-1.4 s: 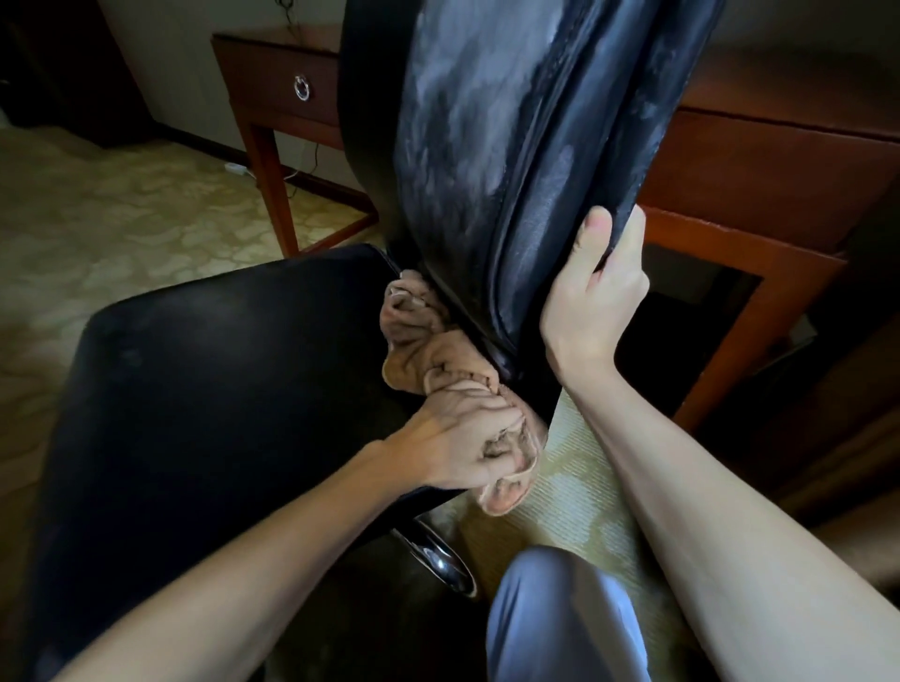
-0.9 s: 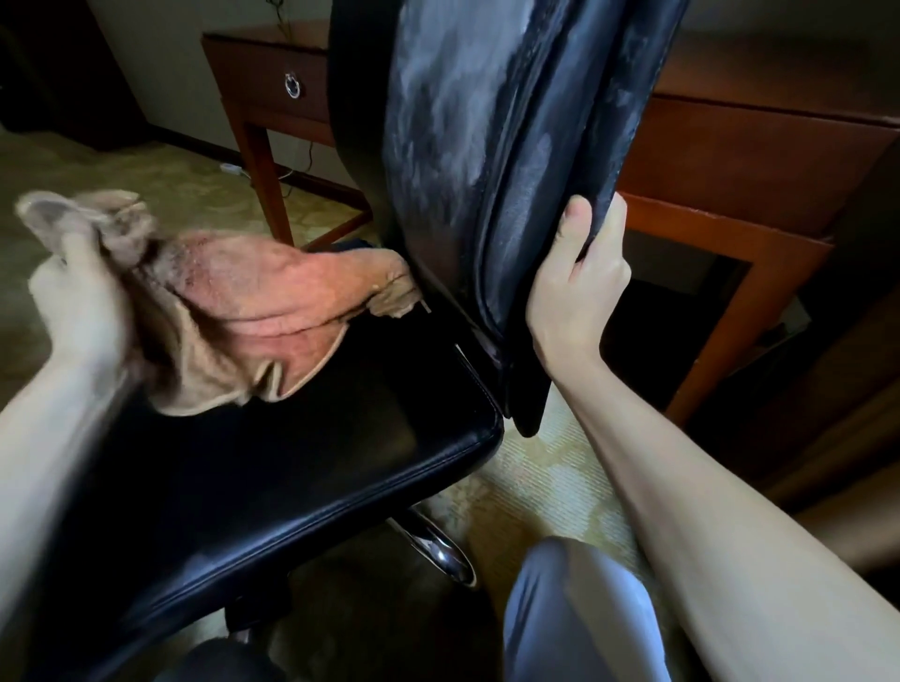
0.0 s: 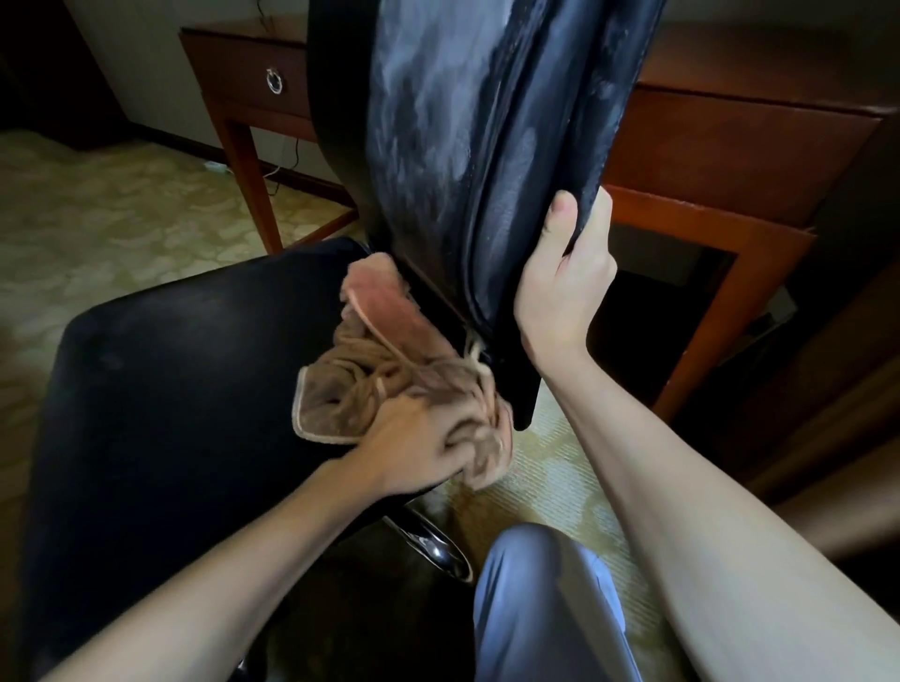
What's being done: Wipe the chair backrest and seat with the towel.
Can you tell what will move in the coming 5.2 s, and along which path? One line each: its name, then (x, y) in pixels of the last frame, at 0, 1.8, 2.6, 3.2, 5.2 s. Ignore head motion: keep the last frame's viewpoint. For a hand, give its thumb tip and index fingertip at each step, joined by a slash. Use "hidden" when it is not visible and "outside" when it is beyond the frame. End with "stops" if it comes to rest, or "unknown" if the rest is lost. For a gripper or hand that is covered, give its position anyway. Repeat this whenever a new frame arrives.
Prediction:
beige-pink towel: (401, 368) (361, 288) (382, 308) (402, 327) (384, 204)
black leather swivel chair: (408, 281) (388, 283) (389, 284) (390, 285) (413, 272)
left hand: (471, 443)/(476, 429) (286, 240)/(364, 236) unknown

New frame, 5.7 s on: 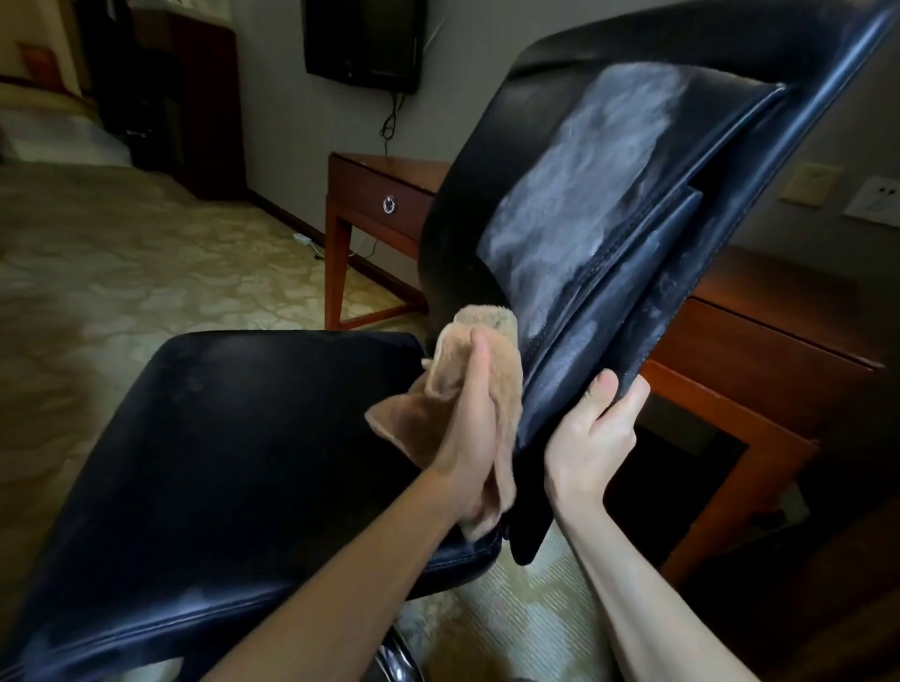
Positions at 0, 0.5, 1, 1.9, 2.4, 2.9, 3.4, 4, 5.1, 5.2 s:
beige-pink towel: (457, 401) (413, 296) (460, 316) (455, 295) (488, 298) (451, 346) (482, 265) (521, 287) (509, 261) (515, 269)
black leather swivel chair: (450, 394) (460, 383) (466, 381) (480, 372) (465, 375) (454, 377) (480, 376) (466, 384) (495, 372) (498, 371)
left hand: (495, 326)/(535, 345) (380, 186)/(426, 199) (490, 238)/(525, 251) (494, 135)/(521, 185) (584, 207)/(573, 245) (473, 280)/(483, 292) (508, 144)/(530, 188) (561, 206)/(629, 233) (576, 95)/(568, 155) (590, 105)/(590, 157)
right hand: (617, 378)/(616, 366) (611, 389)/(613, 371) (606, 400)/(611, 381) (599, 400)/(605, 382) (606, 391)/(605, 377) (606, 387)/(611, 380) (595, 390)/(609, 381) (603, 385)/(609, 380) unknown

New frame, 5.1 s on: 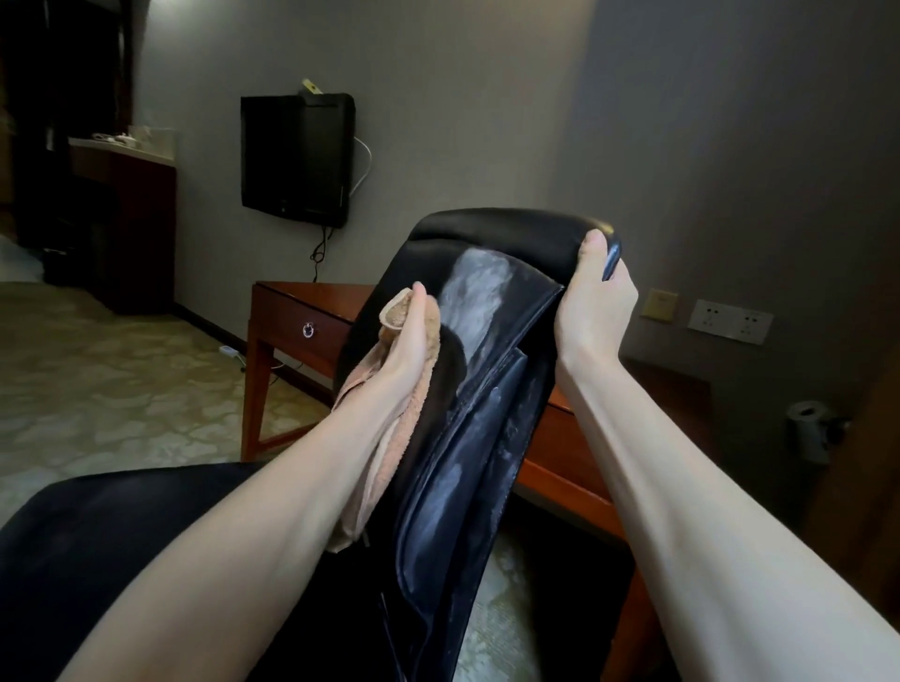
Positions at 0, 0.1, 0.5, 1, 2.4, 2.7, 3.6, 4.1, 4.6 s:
beige-pink towel: (394, 401) (396, 411) (413, 425) (402, 384) (419, 353) (452, 356) (454, 377) (454, 388) (435, 349)
black leather swivel chair: (371, 518) (373, 517) (367, 510) (381, 504) (393, 479) (377, 490) (373, 493) (370, 494) (392, 477)
left hand: (429, 277)/(442, 308) (439, 286)/(456, 313) (418, 340)/(450, 355) (428, 256)/(437, 295) (462, 221)/(473, 255) (492, 299)/(509, 356) unknown

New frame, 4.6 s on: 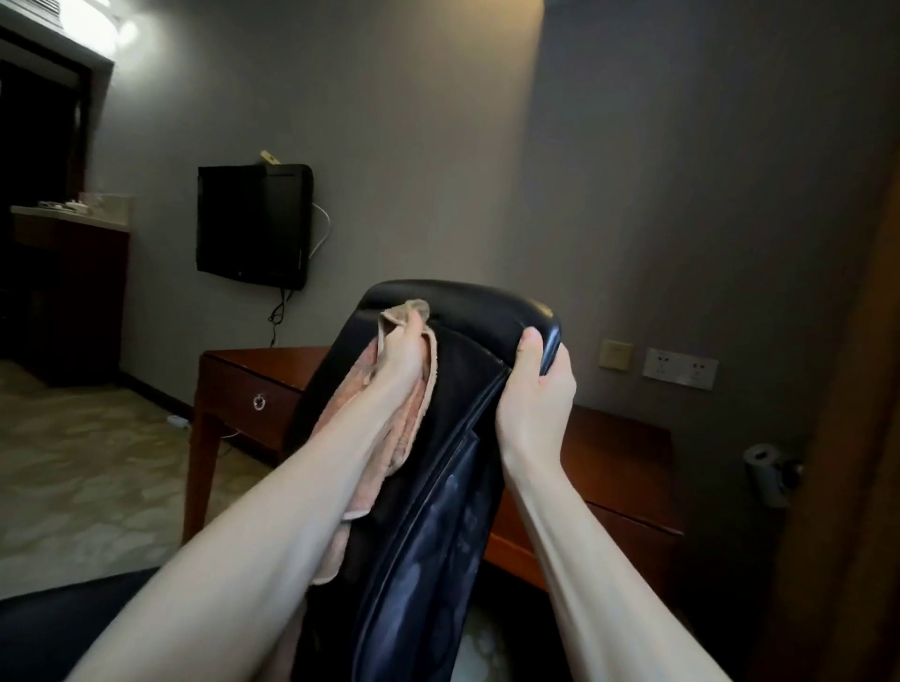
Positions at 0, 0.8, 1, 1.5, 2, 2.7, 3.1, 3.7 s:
beige-pink towel: (387, 429) (396, 417) (418, 399) (411, 446) (351, 598) (352, 566) (361, 658) outside
black leather swivel chair: (330, 598) (316, 622) (319, 618) (318, 637) (306, 628) (285, 648) (297, 621) (303, 620)
left hand: (420, 304)/(429, 327) (479, 295)/(505, 330) (489, 273)/(511, 309) (492, 388)/(490, 418) (431, 625)/(430, 591) (427, 462)/(412, 445) (400, 647)/(429, 612) outside/(352, 650)
right hand: (536, 329)/(519, 325) (533, 332)/(514, 327) (534, 329)/(515, 325) (539, 344)/(509, 345) (525, 370)/(497, 376) (501, 420)/(501, 407) (498, 417)/(489, 409) (499, 420)/(500, 407)

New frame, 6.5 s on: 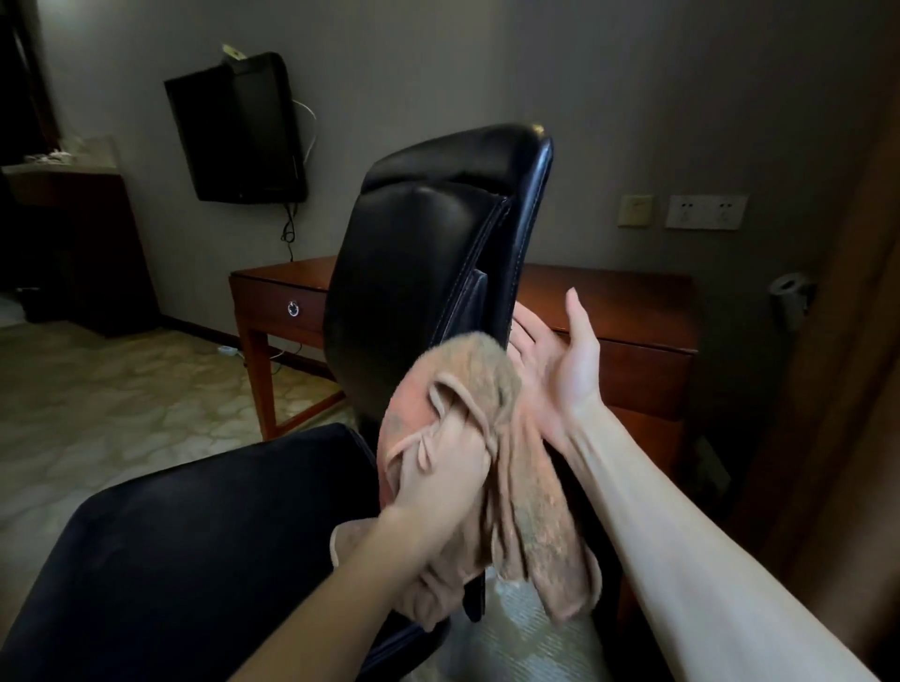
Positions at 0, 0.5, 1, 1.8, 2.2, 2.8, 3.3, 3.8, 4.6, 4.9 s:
beige-pink towel: hidden hidden (466, 528) (279, 628) (287, 598) outside outside outside (262, 631) outside
black leather swivel chair: (380, 450) (381, 450) (362, 461) (327, 490) (315, 489) (279, 507) (238, 510) (257, 485) (179, 518) (168, 517)
right hand: (564, 294)/(501, 307) (500, 340)/(482, 329) (508, 407)/(482, 392) (257, 608)/(270, 584) (236, 596)/(268, 540) outside outside outside/(212, 662) (229, 668)/(267, 624) outside

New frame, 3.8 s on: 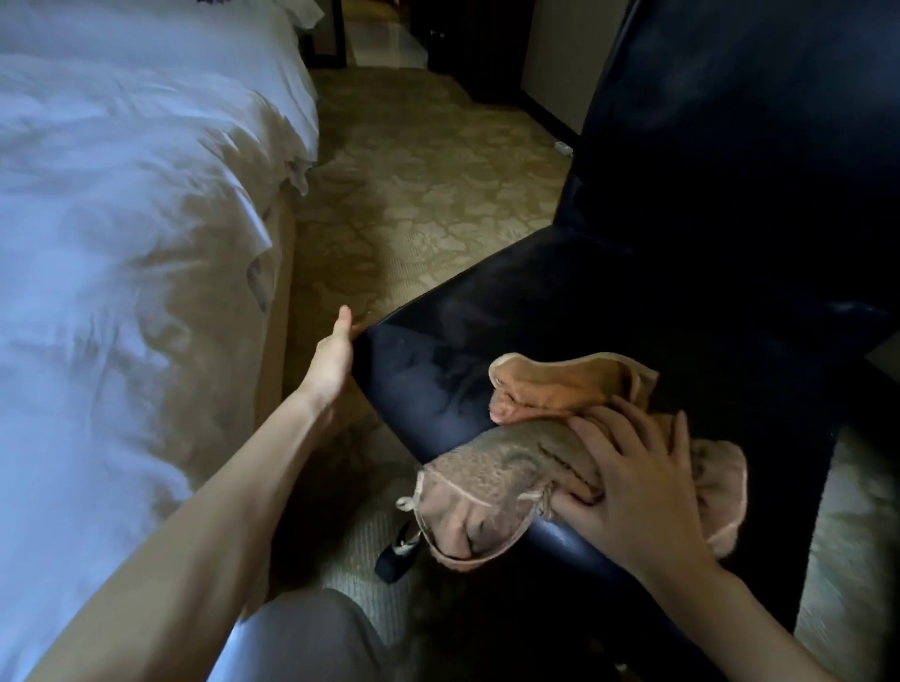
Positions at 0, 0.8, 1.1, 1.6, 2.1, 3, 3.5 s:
beige-pink towel: (562, 457) (630, 442) (510, 461) (682, 428) (692, 469) (499, 457) (824, 533)
black leather swivel chair: (675, 295) (599, 286) (581, 278) (544, 268) (548, 282) (484, 299) (491, 334)
left hand: (344, 306)/(366, 325) (408, 390)/(426, 450) (413, 451)/(433, 477) (411, 377)/(443, 409) (404, 358)/(463, 402) (348, 461)/(378, 465) (392, 420)/(422, 437)
right hand: (555, 490)/(571, 431) (598, 453)/(627, 437) (480, 422)/(512, 409) (577, 415)/(616, 390) (588, 440)/(620, 413) (464, 460)/(480, 433) (848, 548)/(895, 531)

